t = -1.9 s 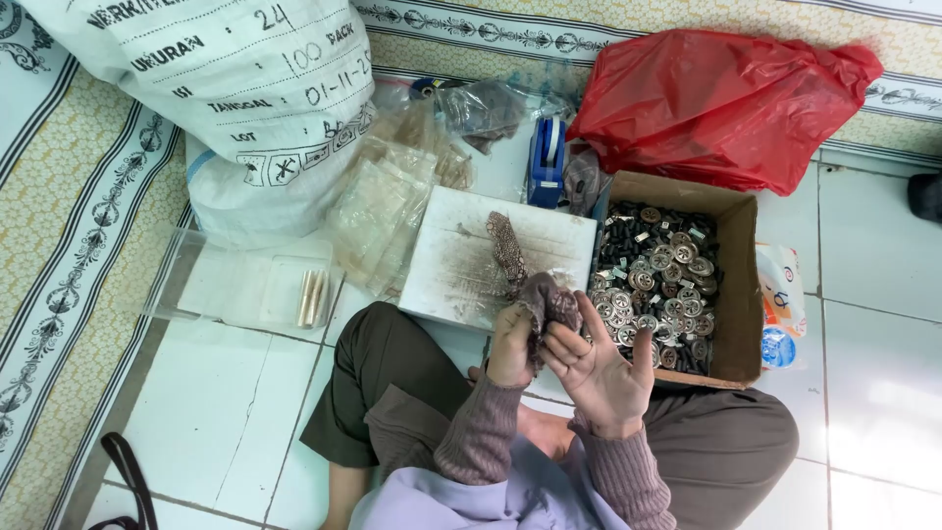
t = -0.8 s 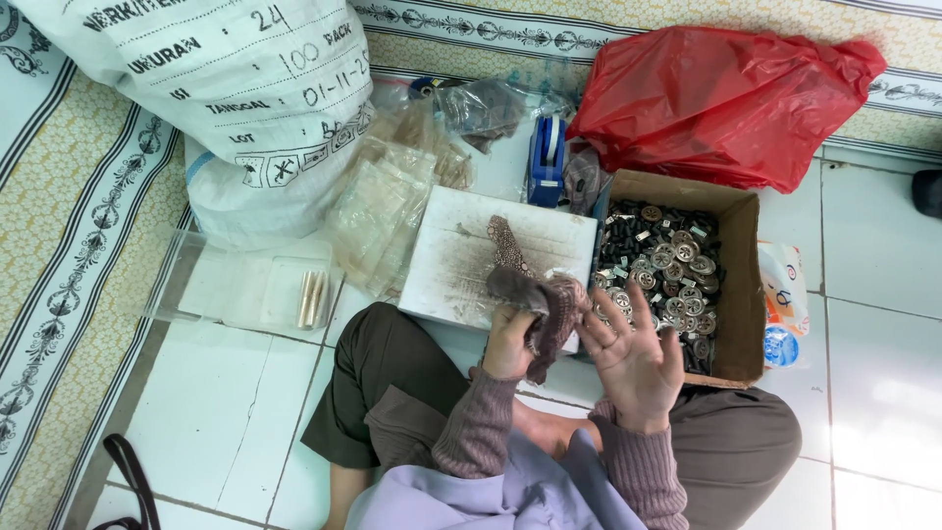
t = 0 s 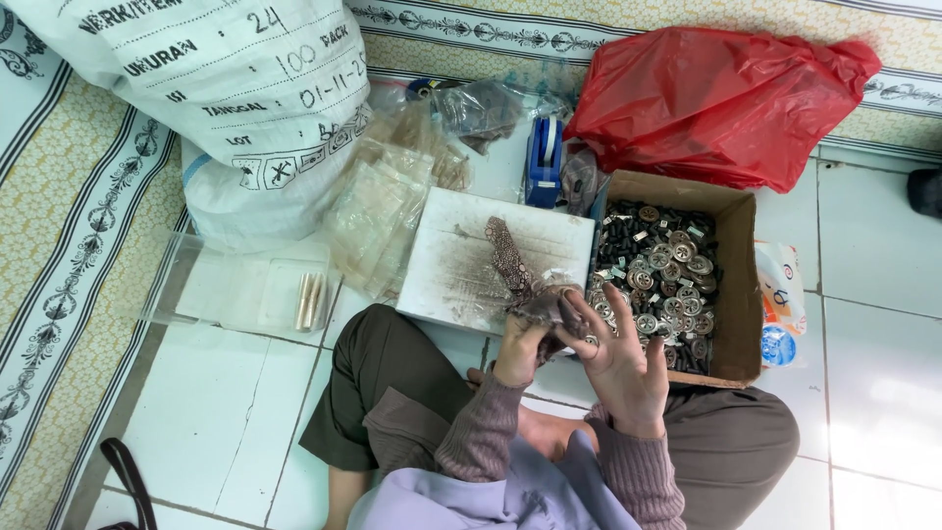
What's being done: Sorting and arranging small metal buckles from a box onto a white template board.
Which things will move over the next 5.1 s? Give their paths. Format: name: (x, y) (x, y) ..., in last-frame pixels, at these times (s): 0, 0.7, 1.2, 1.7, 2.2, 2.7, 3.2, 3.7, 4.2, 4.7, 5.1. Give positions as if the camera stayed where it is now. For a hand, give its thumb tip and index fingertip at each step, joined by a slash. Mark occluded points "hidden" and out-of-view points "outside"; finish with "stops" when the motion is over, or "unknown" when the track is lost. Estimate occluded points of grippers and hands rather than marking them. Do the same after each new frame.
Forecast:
brown patterned cloth: (536, 297) (545, 309) (542, 301) (548, 296) (562, 312) (575, 319) (560, 302) (560, 300) (557, 314) (559, 318) (549, 326)
left hand: (552, 315)/(565, 327) (561, 320)/(570, 328) (547, 307)/(561, 326) (576, 325)/(585, 311) (609, 327)/(615, 362) (603, 333)/(613, 339) (515, 305)/(562, 294) (566, 333)/(576, 317) (560, 340)/(574, 347) (563, 350)/(575, 328) (576, 352)/(578, 336)
right hand: (668, 344)/(610, 287) (621, 339)/(558, 325) (613, 340)/(548, 324) (597, 328)/(619, 284) (624, 323)/(619, 318) (644, 303)/(618, 336) (657, 337)/(641, 289) (730, 343)/(675, 283) (738, 348)/(682, 282) (737, 346)/(678, 280) (731, 357)/(665, 286)

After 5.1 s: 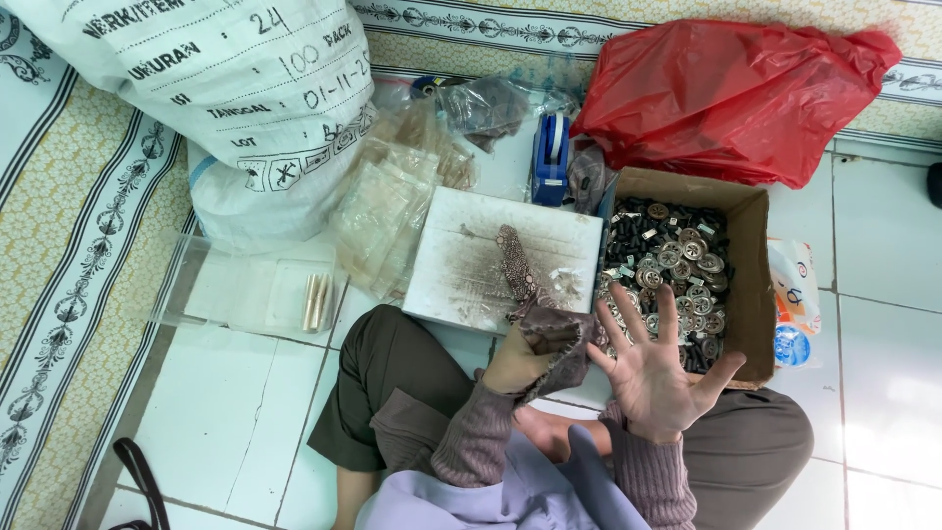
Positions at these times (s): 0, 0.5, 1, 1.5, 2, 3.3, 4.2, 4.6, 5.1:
brown patterned cloth: (552, 325) (549, 314) (547, 303) (546, 305) (540, 288) (604, 305) (590, 323) (593, 330) (623, 332)
left hand: (579, 351)/(581, 336) (562, 347)/(566, 341) (567, 331)/(568, 314) (552, 338)/(559, 331) (553, 317)/(558, 314) (514, 326)/(618, 292) (593, 326)/(590, 285) (592, 350)/(611, 303) (536, 318)/(561, 272)
right hand: (737, 357)/(669, 284) (695, 379)/(640, 293) (663, 385)/(614, 294) (684, 366)/(609, 295) (611, 323)/(580, 309) (621, 338)/(616, 332) (642, 329)/(641, 314) (627, 343)/(623, 335) (656, 328)/(653, 329)

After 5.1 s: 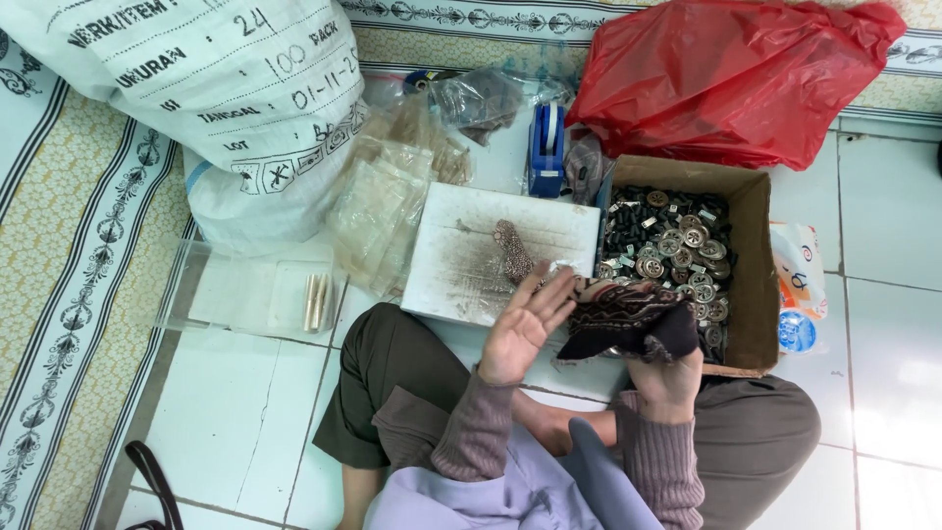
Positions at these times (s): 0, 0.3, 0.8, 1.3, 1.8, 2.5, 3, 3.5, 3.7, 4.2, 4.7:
brown patterned cloth: (618, 319) (618, 315) (605, 319) (605, 305) (594, 317) (603, 320) (595, 308) (593, 321) (599, 320) (605, 315) (588, 327)
left hand: (527, 309)/(551, 262) (485, 302)/(577, 288) (536, 319)/(624, 326) (516, 307)/(630, 322) (530, 313)/(609, 319) (595, 345)/(652, 343) (528, 318)/(600, 299) (562, 343)/(631, 309) (549, 337)/(623, 305) (496, 316)/(581, 282) (568, 406)/(624, 314)
right hand: (652, 315)/(649, 316) (638, 321)/(634, 329) (643, 322)/(617, 346) (666, 309)/(640, 316) (617, 330)/(608, 323) (679, 320)/(654, 328) (612, 324)/(600, 335) (644, 323)/(621, 343) (640, 310)/(620, 326) (617, 323)/(603, 329) (636, 329)/(609, 334)

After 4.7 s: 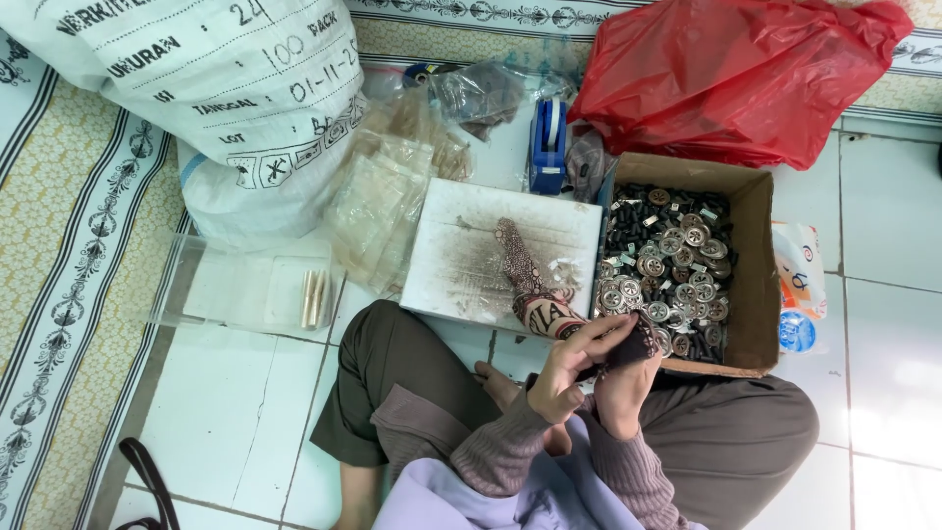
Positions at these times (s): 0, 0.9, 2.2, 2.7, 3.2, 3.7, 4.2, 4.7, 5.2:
brown patterned cloth: (589, 327) (602, 320) (607, 325) (590, 316) (586, 318) (527, 282) (531, 251) (507, 201) (529, 217)
left hand: (568, 407)/(626, 315) (482, 331)/(553, 291) (519, 330)/(607, 325) (613, 337)/(586, 375) (597, 343)/(588, 344) (523, 322)/(491, 275) (520, 272)/(515, 256) (483, 197)/(484, 193) (533, 235)/(513, 186)
right hand: (637, 330)/(609, 334) (640, 319)/(620, 320) (604, 332)/(594, 326) (599, 329)/(596, 353) (631, 323)/(609, 332) (551, 336)/(572, 287) (537, 269)/(539, 244) (517, 200)/(510, 204) (547, 193)/(534, 196)

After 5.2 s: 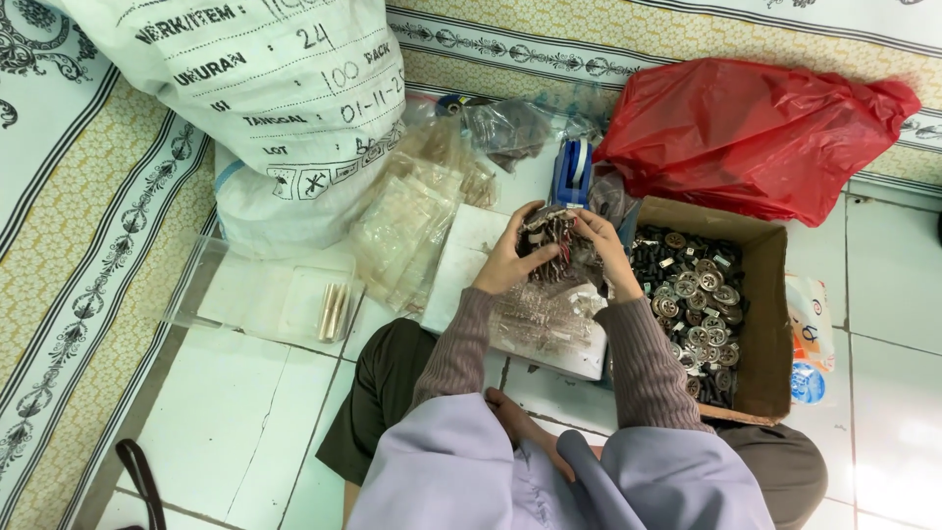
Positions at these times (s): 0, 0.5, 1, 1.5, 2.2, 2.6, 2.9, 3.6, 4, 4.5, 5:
brown patterned cloth: (549, 238) (527, 204) (541, 190) (515, 187) stops
left hand: (566, 248)/(547, 203) (524, 219)/(510, 212) (542, 199)/(539, 203) (533, 226)/(533, 206) (667, 317)/(679, 297) (630, 337)/(643, 315) (639, 337)/(636, 322) (649, 315)/(649, 316) (645, 327)/(645, 303) (660, 325)/(653, 305) (681, 313)/(685, 309)
right hand: (575, 214)/(561, 216) (589, 220)/(594, 196) (563, 204)/(564, 189) (572, 217)/(582, 186) (659, 325)/(683, 308) (649, 345)/(663, 323) (651, 344)/(659, 326) (639, 348)/(654, 312) (675, 325)/(668, 321) (686, 326)/(682, 320) (689, 321)/(686, 316)

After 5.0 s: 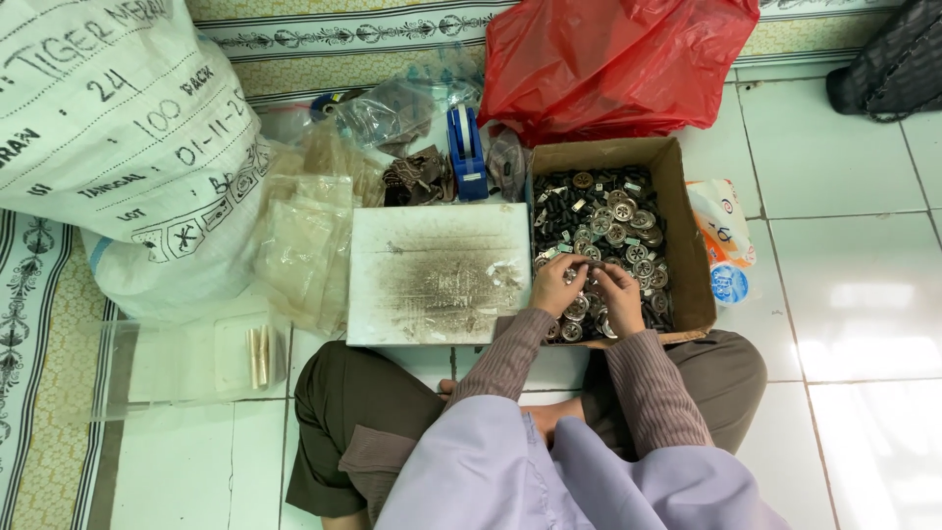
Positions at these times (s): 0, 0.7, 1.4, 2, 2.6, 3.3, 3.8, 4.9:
round silver metal buckle: (584, 265) (481, 253) (483, 259) (486, 248) (486, 248) (486, 248) (486, 248) hidden
round silver metal buckle: hidden hidden hidden hidden hidden (587, 268) (594, 265) (483, 258)
left hand: (584, 266)/(587, 261) (477, 269)/(477, 253) (484, 275)/(479, 255) (578, 279)/(575, 248) (560, 290)/(561, 271) (574, 266)/(572, 265) (570, 264)/(571, 260) (459, 262)/(460, 256)
right hand: (597, 270)/(594, 265) (477, 278)/(480, 253) (476, 279)/(485, 254) (581, 275)/(599, 251) (577, 286)/(579, 271) (594, 266)/(592, 263) (590, 266)/(599, 253) (484, 264)/(485, 246)

